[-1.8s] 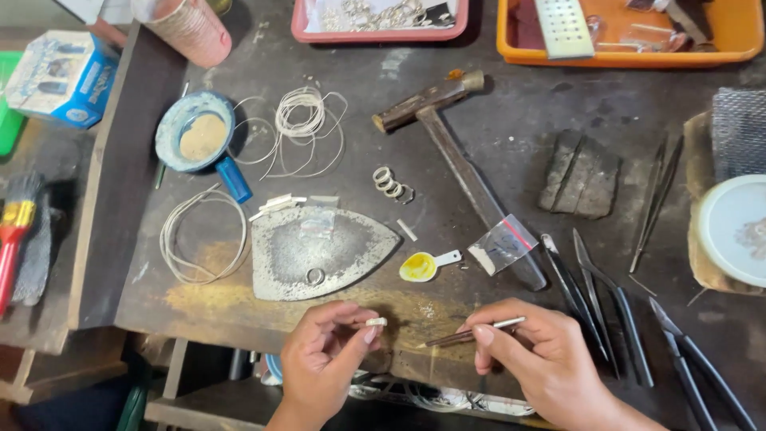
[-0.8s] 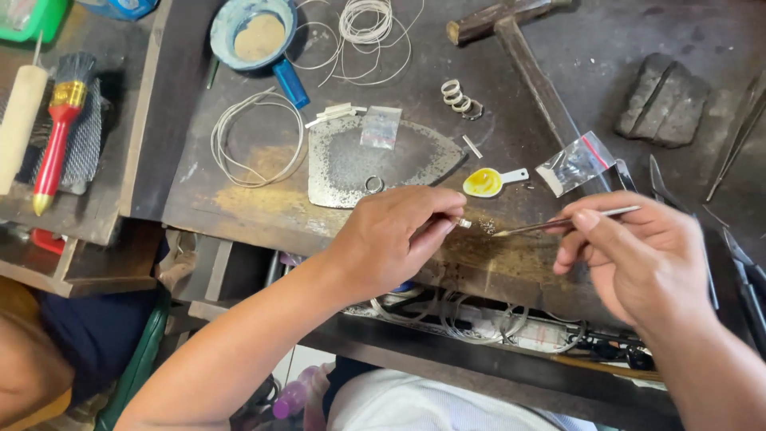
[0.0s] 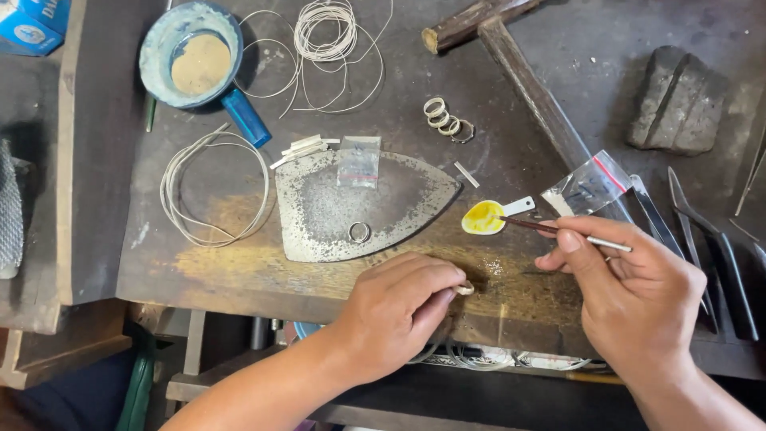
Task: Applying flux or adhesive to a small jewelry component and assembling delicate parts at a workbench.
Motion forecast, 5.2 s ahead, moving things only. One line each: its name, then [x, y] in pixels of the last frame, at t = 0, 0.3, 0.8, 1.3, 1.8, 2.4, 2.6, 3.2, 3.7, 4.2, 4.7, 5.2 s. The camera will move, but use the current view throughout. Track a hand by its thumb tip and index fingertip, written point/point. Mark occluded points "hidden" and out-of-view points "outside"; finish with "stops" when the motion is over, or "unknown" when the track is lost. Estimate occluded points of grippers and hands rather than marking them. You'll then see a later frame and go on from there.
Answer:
thin brown paintbrush with white end: [563, 232] [559, 233] [556, 234] [571, 236] [564, 282] [547, 285] [548, 284] [548, 286] [581, 264] [576, 255] stops
left hand: [453, 287]/[460, 277] [452, 285]/[459, 278] [458, 290]/[459, 278] [459, 289]/[460, 282] [459, 292]/[464, 292] [461, 292]/[464, 292] [462, 290]/[465, 293] [460, 289]/[466, 292] [452, 283]/[466, 277] [466, 289]/[464, 284] stops
right hand: [567, 233]/[561, 222] [560, 233]/[558, 220] [560, 232]/[555, 219] [578, 234]/[570, 227] [583, 276]/[565, 272] [562, 280]/[548, 281] [561, 282]/[547, 277] [564, 284]/[549, 274] [588, 261]/[574, 255] [589, 249]/[571, 244] stops

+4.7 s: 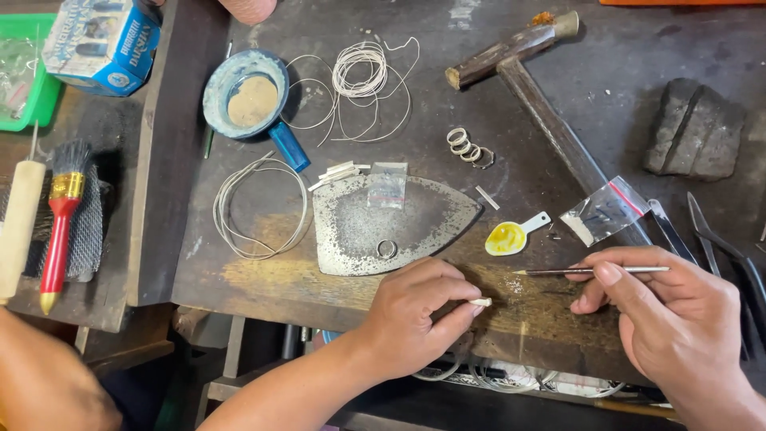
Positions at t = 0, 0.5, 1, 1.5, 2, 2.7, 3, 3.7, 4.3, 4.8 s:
silver ring: [480, 302] [481, 300] [488, 298] [488, 297] [484, 290] [482, 280] [483, 300] stops
thin brown paintbrush with white end: [589, 271] [592, 269] [603, 257] [579, 249] [581, 251] [588, 277] [580, 286] [567, 291] stops
left hand: [480, 301]/[480, 299] [485, 303]/[479, 298] [488, 302]/[486, 294] [489, 300]/[487, 292] [485, 294]/[480, 289] [480, 286]/[478, 278] [478, 292]/[488, 284] stops
right hand: [601, 264]/[588, 262] [605, 262]/[592, 262] [614, 251]/[603, 249] [580, 246]/[578, 236] [583, 248]/[580, 239] [604, 276]/[590, 276] [594, 284]/[583, 278] [578, 286]/[569, 283] [574, 286]/[564, 285] [569, 287]/[560, 284]

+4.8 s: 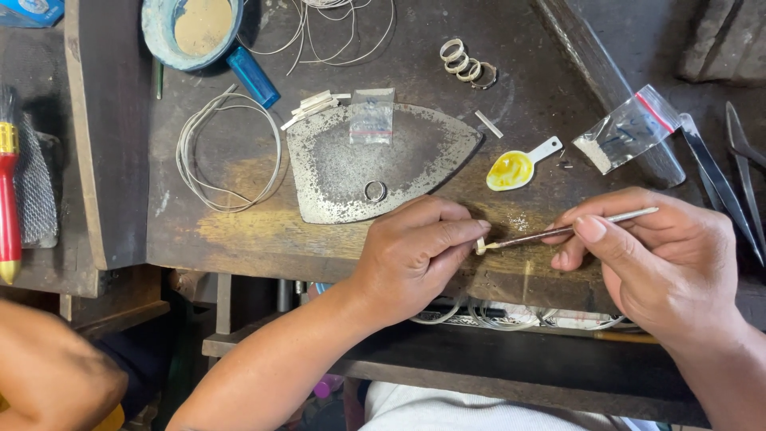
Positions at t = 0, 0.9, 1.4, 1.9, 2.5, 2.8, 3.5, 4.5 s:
silver ring: [480, 245] [484, 230] [483, 229] [478, 225] [478, 226] [482, 234] stops
thin brown paintbrush with white end: [571, 229] [612, 204] [608, 207] [604, 211] [609, 211] [608, 207] [602, 207] [593, 210]
left hand: [475, 234]/[487, 227] [483, 235]/[477, 230] [484, 233]/[475, 233] [482, 230]/[469, 231] [482, 232]/[473, 232] [483, 242]/[475, 240] [484, 245]/[479, 243] [486, 245]/[481, 243]
right hand: [578, 220]/[566, 217] [625, 197]/[613, 198] [616, 193]/[600, 203] [613, 200]/[597, 221] [614, 204]/[601, 219] [612, 191]/[602, 198] [608, 194]/[602, 198] [599, 199]/[596, 197]

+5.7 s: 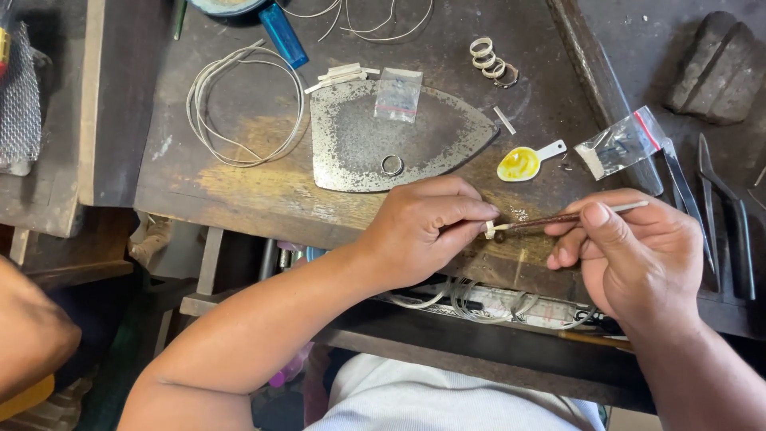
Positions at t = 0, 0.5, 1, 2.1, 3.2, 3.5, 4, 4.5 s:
silver ring: [490, 229] [489, 230] [489, 232] [491, 233] [501, 217] stops
left hand: [486, 220]/[495, 215] [485, 219]/[497, 217] [485, 223]/[499, 216] [487, 222]/[500, 217] [506, 234]/[494, 233] stops
right hand: [588, 209]/[572, 213] [587, 219]/[572, 208] [591, 233]/[579, 206] [595, 237]/[592, 228] [593, 221]/[583, 211] [593, 219]/[584, 207] [589, 230]/[586, 212] [589, 228]/[585, 210]

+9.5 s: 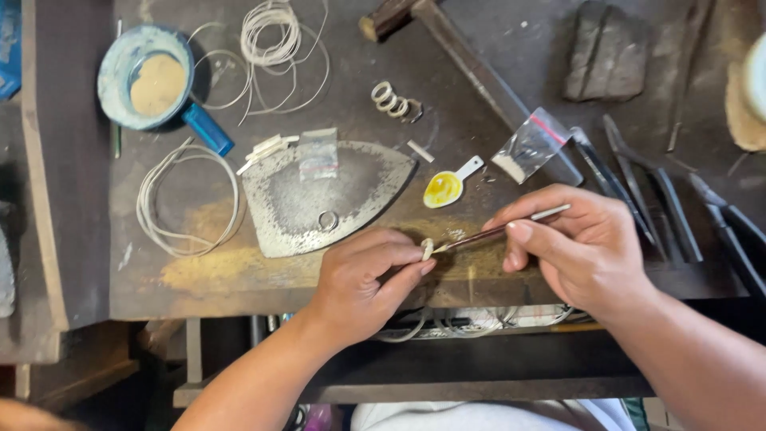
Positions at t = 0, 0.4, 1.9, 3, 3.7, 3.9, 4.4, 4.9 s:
silver ring: [427, 249] [421, 234] [426, 239] stops
left hand: [430, 259]/[425, 262] [422, 247]/[423, 240] [419, 246]/[419, 244] [422, 246]/[419, 244] [420, 247]/[419, 245] [421, 246]/[418, 244] [427, 256]/[421, 252] [427, 253]/[421, 249]

